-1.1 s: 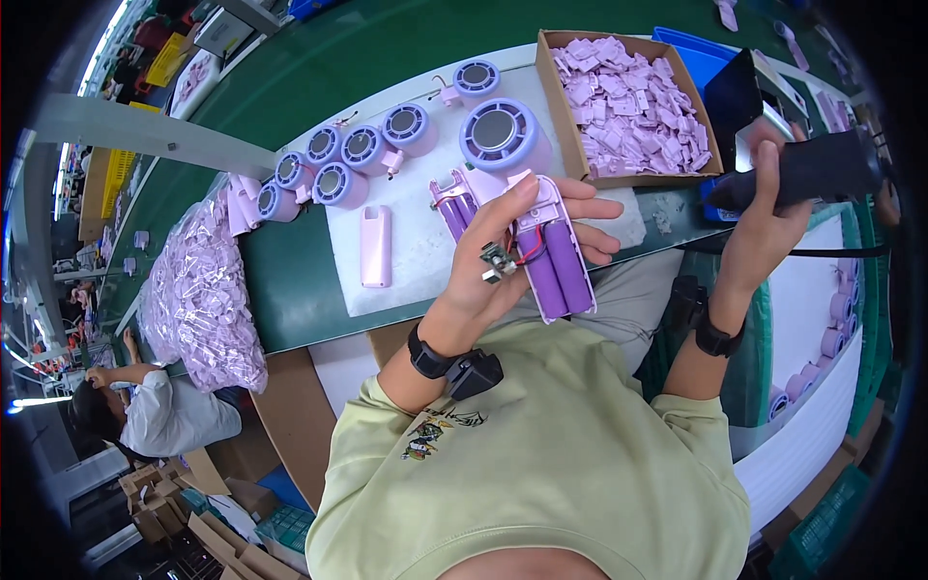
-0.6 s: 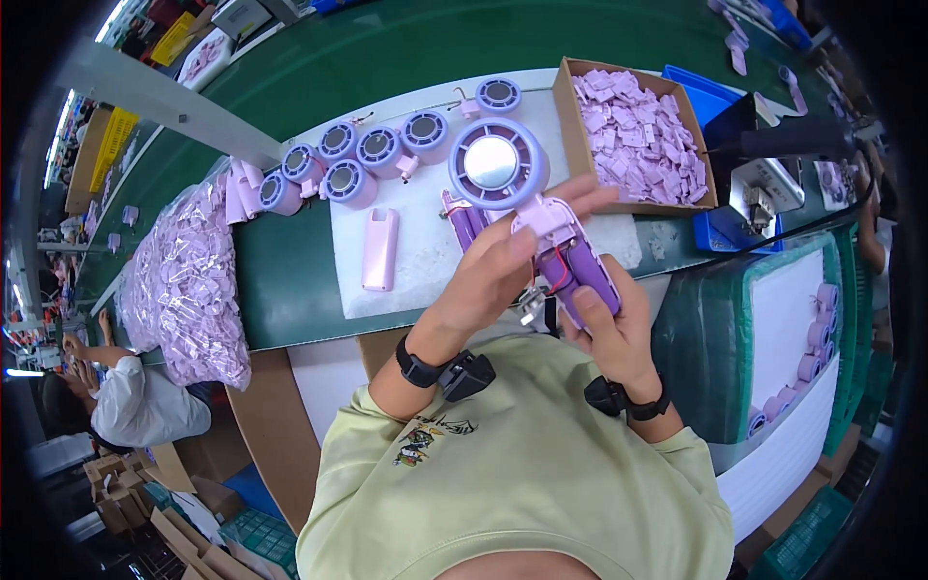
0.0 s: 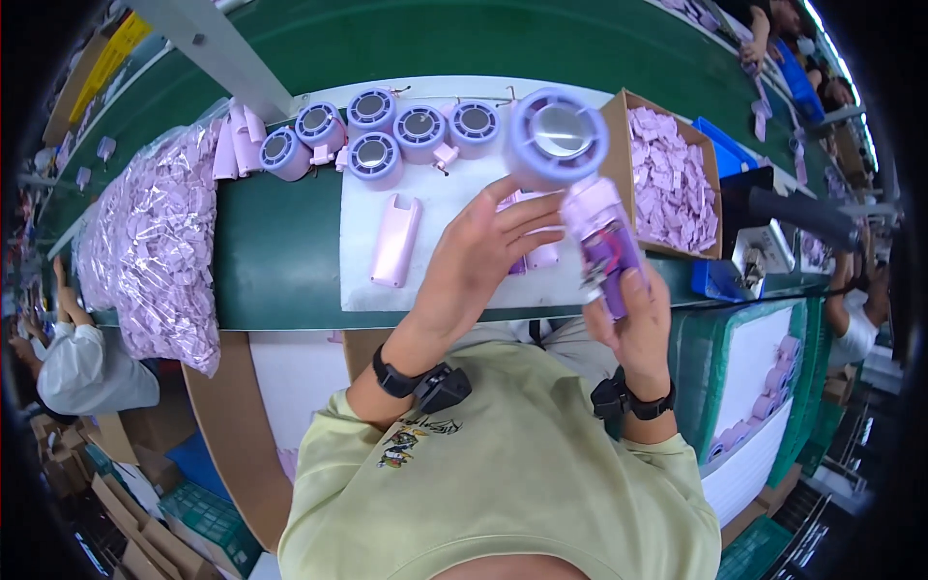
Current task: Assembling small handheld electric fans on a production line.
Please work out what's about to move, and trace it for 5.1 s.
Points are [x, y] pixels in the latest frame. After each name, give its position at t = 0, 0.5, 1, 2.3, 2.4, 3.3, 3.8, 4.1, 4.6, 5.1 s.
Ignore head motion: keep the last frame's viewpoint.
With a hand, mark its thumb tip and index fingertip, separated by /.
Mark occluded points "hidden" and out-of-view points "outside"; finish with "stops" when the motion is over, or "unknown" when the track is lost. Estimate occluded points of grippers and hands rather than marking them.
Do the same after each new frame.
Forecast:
lilac handheld fan with exposed purple batteries: [583, 200] [603, 7] [603, 34] stops
pink fan handle shell: [394, 241] [405, 234] [401, 210] [501, 299] [500, 303] [532, 299] [529, 289] [541, 295] [555, 320] [576, 307]
round lilac fan head: [474, 128] [474, 128] [474, 128] [532, 210] [531, 217] [518, 204] [518, 201] [544, 199] [570, 221] [552, 221]
small pink plastic clip: hidden hidden hidden hidden hidden hidden hidden [636, 229] [561, 275] [575, 279]
left hand: [495, 204]/[536, 182] [409, 248]/[383, 215] [399, 233]/[387, 217] [537, 269]/[548, 279] [539, 270]/[547, 278] [520, 285]/[552, 242] [524, 284]/[555, 235] [541, 283]/[571, 245] [556, 294]/[583, 277] [572, 266]/[594, 245]
right hand: [626, 264]/[595, 271] outside/[593, 2] [540, 87]/[544, 80] [601, 243]/[548, 238] [602, 247]/[548, 244] [590, 299]/[584, 278] [648, 208]/[653, 195] [658, 233]/[657, 215] [582, 292]/[583, 273] [581, 287]/[556, 297]

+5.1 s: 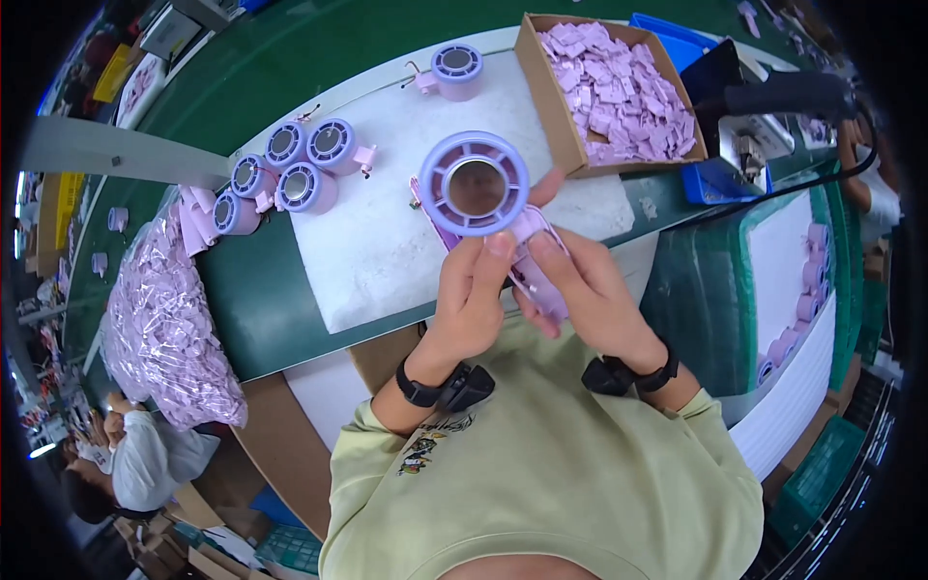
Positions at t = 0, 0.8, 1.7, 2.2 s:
black electric screwdriver: [783, 96] [783, 96] [852, 240] [847, 219]
pink fan handle shell: [538, 267] [534, 221] [512, 285] [558, 290]
round lilac fan head: [474, 184] [416, 217] [480, 165] [563, 178]
small pink plastic clip: [526, 236] [500, 210] [499, 240] [559, 248]
left hand: [505, 227]/[543, 191] [478, 198]/[525, 170] [499, 211]/[526, 215] [569, 215]/[587, 229]
right hand: [535, 244]/[517, 260] [512, 253]/[532, 223] [839, 181]/[843, 179] [827, 168]/[829, 168]

